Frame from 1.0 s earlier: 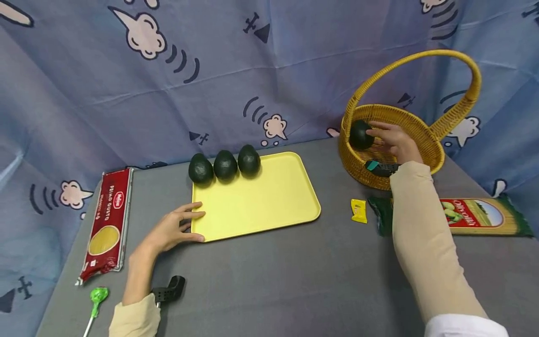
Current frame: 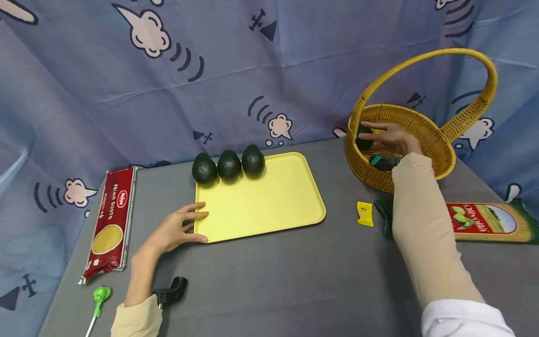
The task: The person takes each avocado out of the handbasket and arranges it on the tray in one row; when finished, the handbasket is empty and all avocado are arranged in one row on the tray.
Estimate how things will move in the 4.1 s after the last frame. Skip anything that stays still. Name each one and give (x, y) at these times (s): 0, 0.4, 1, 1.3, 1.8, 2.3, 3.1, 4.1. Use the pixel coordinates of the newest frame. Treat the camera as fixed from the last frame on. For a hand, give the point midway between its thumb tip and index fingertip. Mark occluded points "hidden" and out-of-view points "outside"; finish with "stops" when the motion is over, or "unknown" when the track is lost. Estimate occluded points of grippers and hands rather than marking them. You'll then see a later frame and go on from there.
dark green avocado: (364, 138) (365, 139) (368, 142) (373, 144) (376, 147) (382, 148) (380, 144) (336, 160)
right hand: (369, 129) (372, 133) (378, 133) (386, 135) (391, 139) (397, 139) (397, 138) (351, 160)

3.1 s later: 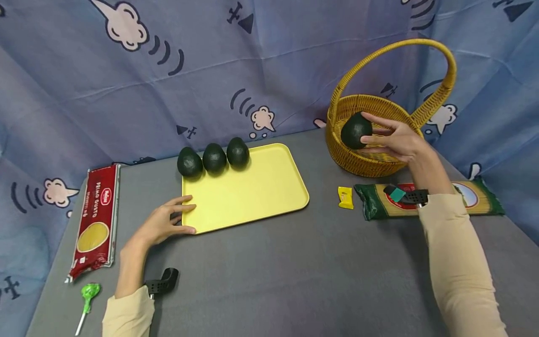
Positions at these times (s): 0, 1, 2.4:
dark green avocado: (356, 132) (316, 148) (271, 149)
right hand: (371, 126) (329, 147) (280, 146)

